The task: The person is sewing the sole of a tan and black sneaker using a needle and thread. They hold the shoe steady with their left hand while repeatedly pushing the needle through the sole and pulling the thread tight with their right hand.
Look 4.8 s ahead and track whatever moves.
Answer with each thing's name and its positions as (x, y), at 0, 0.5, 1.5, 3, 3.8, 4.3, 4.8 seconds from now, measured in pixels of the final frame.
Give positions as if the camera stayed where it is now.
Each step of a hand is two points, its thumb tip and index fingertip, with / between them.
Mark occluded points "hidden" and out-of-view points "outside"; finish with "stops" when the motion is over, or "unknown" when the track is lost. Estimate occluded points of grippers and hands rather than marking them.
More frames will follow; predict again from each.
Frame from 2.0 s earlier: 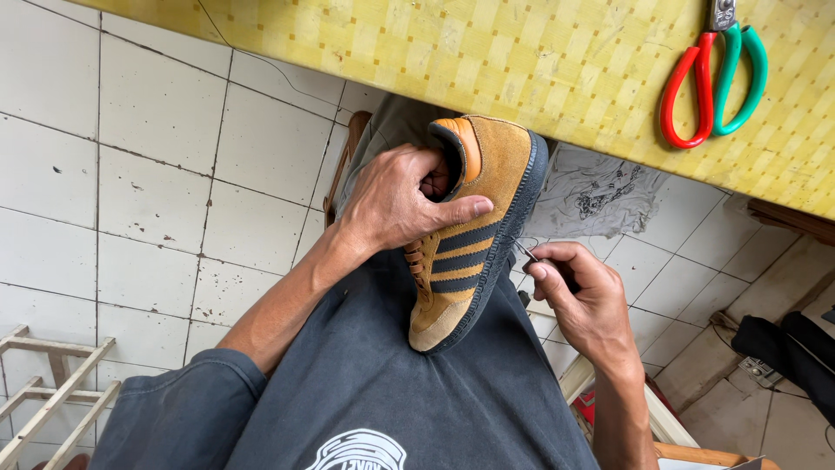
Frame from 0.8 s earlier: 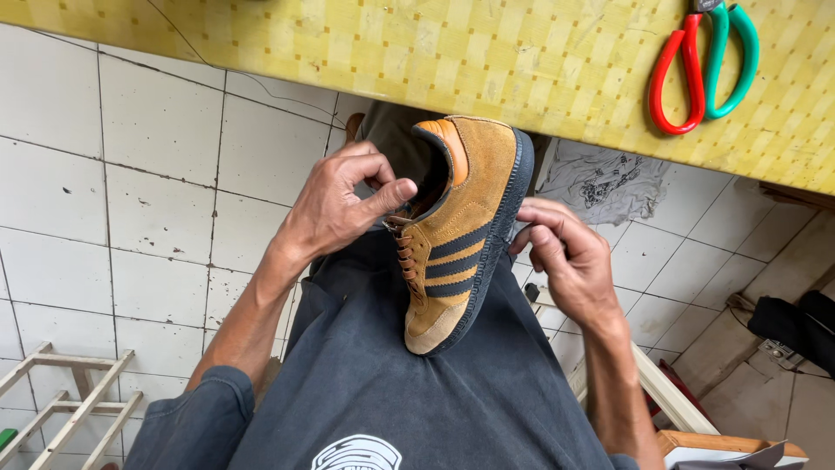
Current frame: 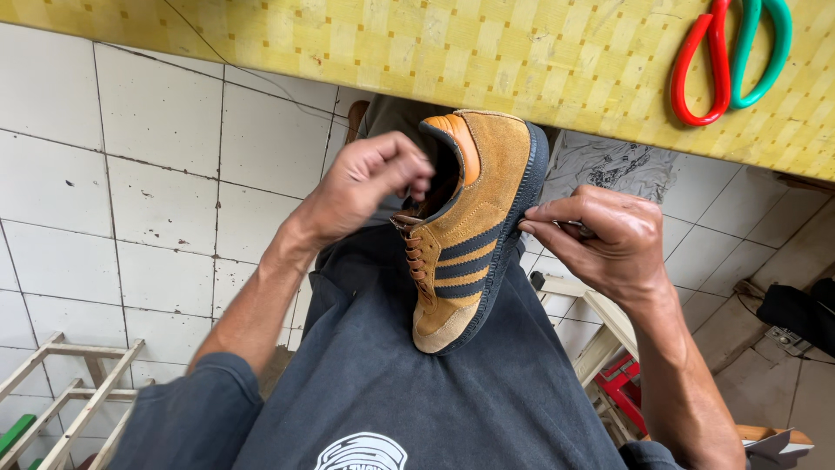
sewing awl with dark handle: (574, 228) (564, 231) (579, 247) (548, 252) stops
left hand: (419, 156)/(422, 175) (452, 175)/(429, 169) (504, 257)/(470, 241) (479, 236)/(486, 224) (477, 234)/(477, 233) (485, 234)/(452, 233) (443, 245)/(429, 219)
right hand: (520, 220)/(524, 215) (516, 214)/(518, 217) (534, 227)/(536, 226) (539, 262)/(519, 233) (533, 246)/(536, 250) (517, 238)/(519, 240) (529, 242)/(531, 238)

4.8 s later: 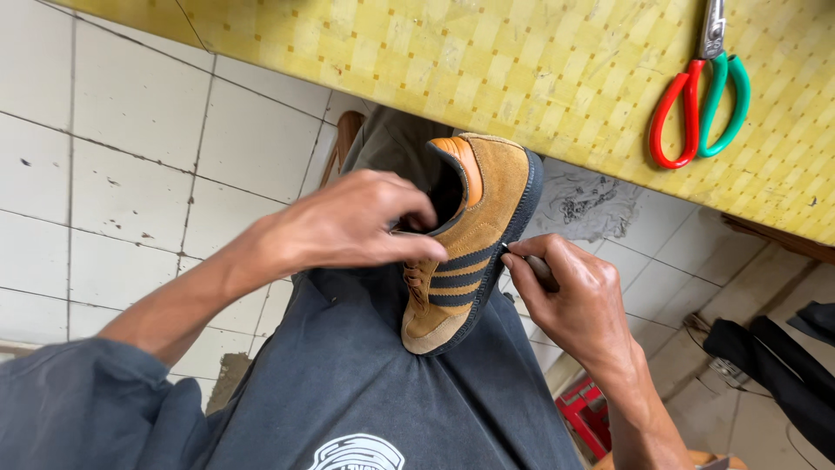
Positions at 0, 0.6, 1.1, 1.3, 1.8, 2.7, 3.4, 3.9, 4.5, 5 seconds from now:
sewing awl with dark handle: (532, 265) (547, 265) (531, 262) (531, 259) (545, 261) (522, 263) (571, 284) (578, 295) (529, 296) (670, 322)
thin dark sewing thread: hidden (436, 224) hidden hidden hidden hidden (532, 258) (535, 258) (525, 262) (597, 271)
left hand: (441, 252)/(426, 227) (430, 178)/(434, 193) (465, 230)/(482, 226) (466, 231)/(468, 240) (466, 236)/(461, 252) (468, 225)/(430, 250) (507, 229)/(445, 225) (508, 233)/(445, 226) (511, 233)/(448, 224) (499, 228)/(437, 216)
right hand: (517, 257)/(520, 253) (520, 261)/(523, 251) (516, 266)/(526, 251) (519, 262)/(526, 245) (519, 259)/(530, 240) (502, 253)/(510, 266) (555, 274)/(539, 278) (558, 279)/(551, 278) (531, 274)/(525, 272) (687, 306)/(685, 314)

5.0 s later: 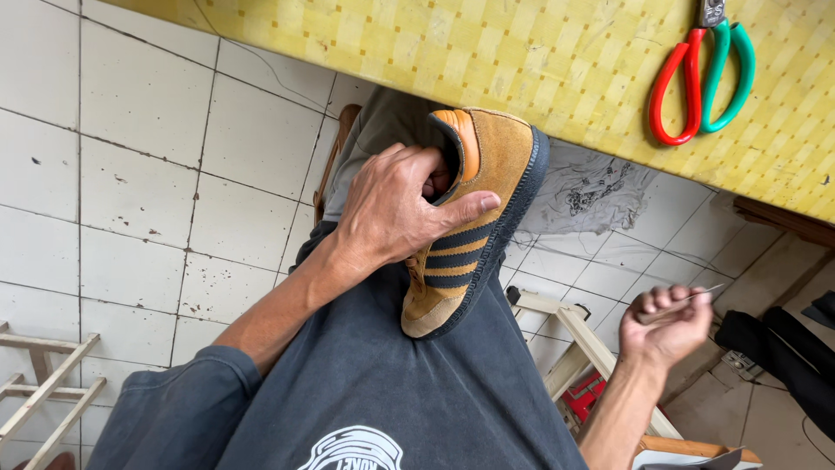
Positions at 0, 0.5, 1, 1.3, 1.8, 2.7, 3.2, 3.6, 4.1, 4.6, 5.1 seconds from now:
tan sneaker with black stripes: (471, 222) (478, 226) (467, 223) (467, 220) (459, 209) (461, 229) (475, 231) (473, 227) (473, 224) (475, 223) (472, 216)
sewing awl with dark handle: (676, 305) (553, 252) (574, 253) (572, 227) (556, 219) (578, 236) (600, 279) (552, 253) (554, 251) (567, 249) (541, 238)
thin dark sewing thread: (600, 255) (522, 236) (518, 237) (414, 182) (424, 168) (523, 221) hidden hidden hidden hidden hidden
left hand: (493, 203)/(430, 194) (494, 205)/(437, 199) (411, 157)/(384, 185) (381, 122)/(384, 156) (386, 99)/(379, 126) (485, 234)/(462, 229) (487, 232)/(487, 222) (485, 230)/(494, 215) (496, 232)/(482, 221) (495, 238)/(498, 227) (489, 229)/(444, 212)
right hand: (693, 289)/(691, 297) (553, 228)/(539, 213) (529, 241)/(524, 240) (516, 203)/(522, 200) (502, 198)/(505, 198) (536, 219)/(542, 212) (575, 277)/(583, 227) (535, 260)/(525, 229) (533, 254)/(522, 227) (546, 246)/(548, 242) (538, 231)/(534, 238)

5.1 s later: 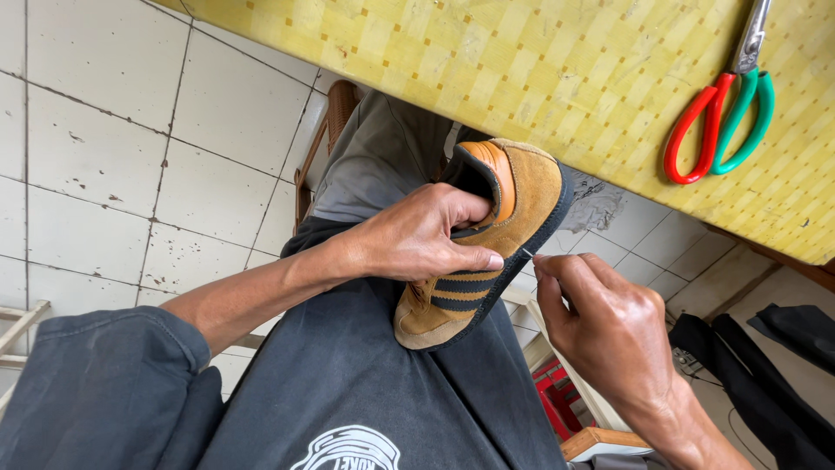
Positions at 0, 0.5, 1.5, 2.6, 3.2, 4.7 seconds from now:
tan sneaker with black stripes: (483, 244) (481, 239) (488, 274) (488, 250) (479, 255) (482, 277)
sewing awl with dark handle: (551, 274) (551, 283) (561, 283) (557, 266) (544, 268) (575, 314)
thin dark sewing thread: hidden hidden hidden hidden (456, 238) (542, 269)
left hand: (499, 259)/(454, 239) (498, 259)/(450, 231) (485, 208)/(489, 205) (480, 232)/(485, 248) (416, 176)/(402, 220) (512, 267)/(445, 231)
right hand: (548, 266)/(544, 272) (539, 259)/(533, 261) (544, 274)/(551, 266) (533, 265)/(551, 250) (517, 262)/(539, 254) (558, 304)/(561, 297)

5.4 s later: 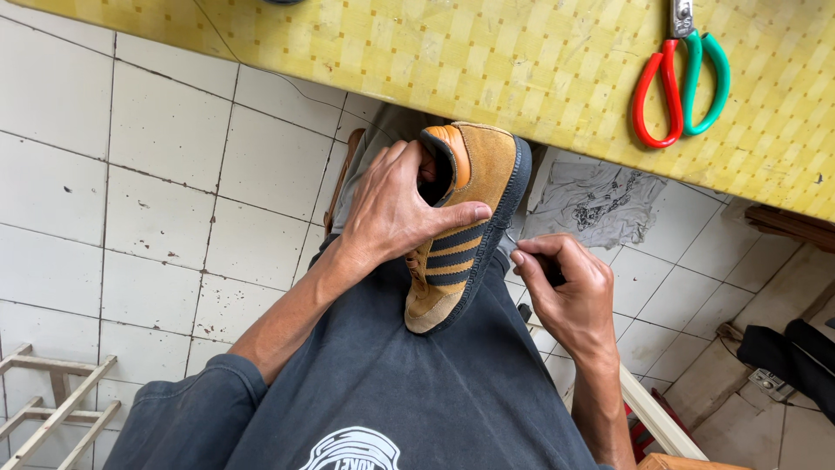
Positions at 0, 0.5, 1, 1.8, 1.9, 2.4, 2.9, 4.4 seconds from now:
sewing awl with dark handle: (540, 262) (556, 271) (588, 335) (538, 256) (543, 264) (565, 197) (555, 205) (633, 235)
thin dark sewing thread: (510, 236) (520, 239) (568, 266) (511, 220) (505, 233) (416, 170) (430, 180) hidden
left hand: (488, 219)/(429, 182) (485, 218)/(433, 196) (483, 200)/(449, 224) (487, 186)/(450, 217) (478, 190)/(438, 215) (364, 128)/(370, 157) (396, 100)/(397, 110) (481, 226)/(493, 192)
right hand: (515, 249)/(519, 244) (532, 262)/(538, 253) (602, 318)/(594, 323) (536, 222)/(510, 218) (535, 236)/(512, 255) (513, 185)/(525, 180) (516, 188)/(528, 180) (615, 236)/(636, 213)

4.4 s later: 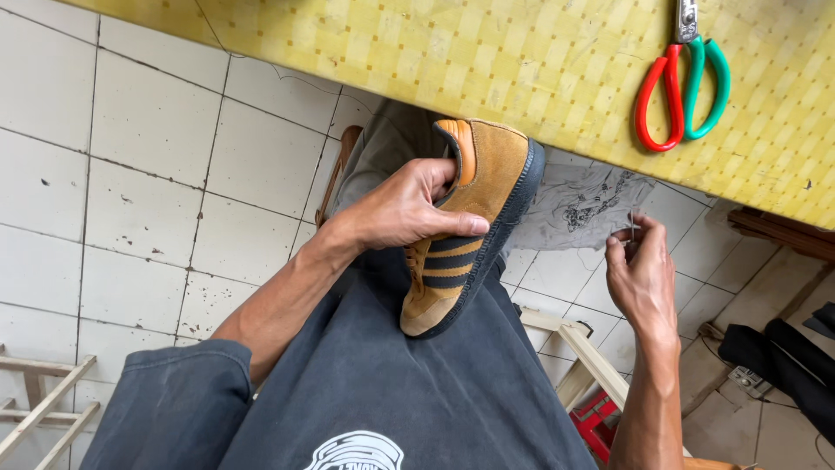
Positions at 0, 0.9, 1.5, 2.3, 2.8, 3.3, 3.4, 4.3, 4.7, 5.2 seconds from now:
sewing awl with dark handle: (631, 240) (545, 244) (556, 241) (530, 235) (538, 237) (540, 226) (539, 225) (544, 231) (545, 233) (531, 225)
thin dark sewing thread: hidden hidden hidden hidden hidden (425, 183) (428, 179) (438, 178) (440, 193) hidden
left hand: (487, 228)/(499, 195) (486, 228)/(494, 198) (490, 226)/(487, 222) (486, 226)/(435, 208) (482, 241)/(436, 227) (398, 174)/(396, 190) (410, 154)/(413, 165) (391, 136)/(397, 155) (412, 155)/(420, 170) (465, 198)/(486, 193)
right hand: (614, 241)/(635, 219) (524, 244)/(515, 222) (534, 243)/(529, 228) (523, 223)/(521, 226) (519, 222)/(517, 222) (514, 216)/(514, 211) (515, 216)/(513, 211) (519, 221)/(519, 215) (520, 225)/(519, 217) (521, 238)/(528, 220)

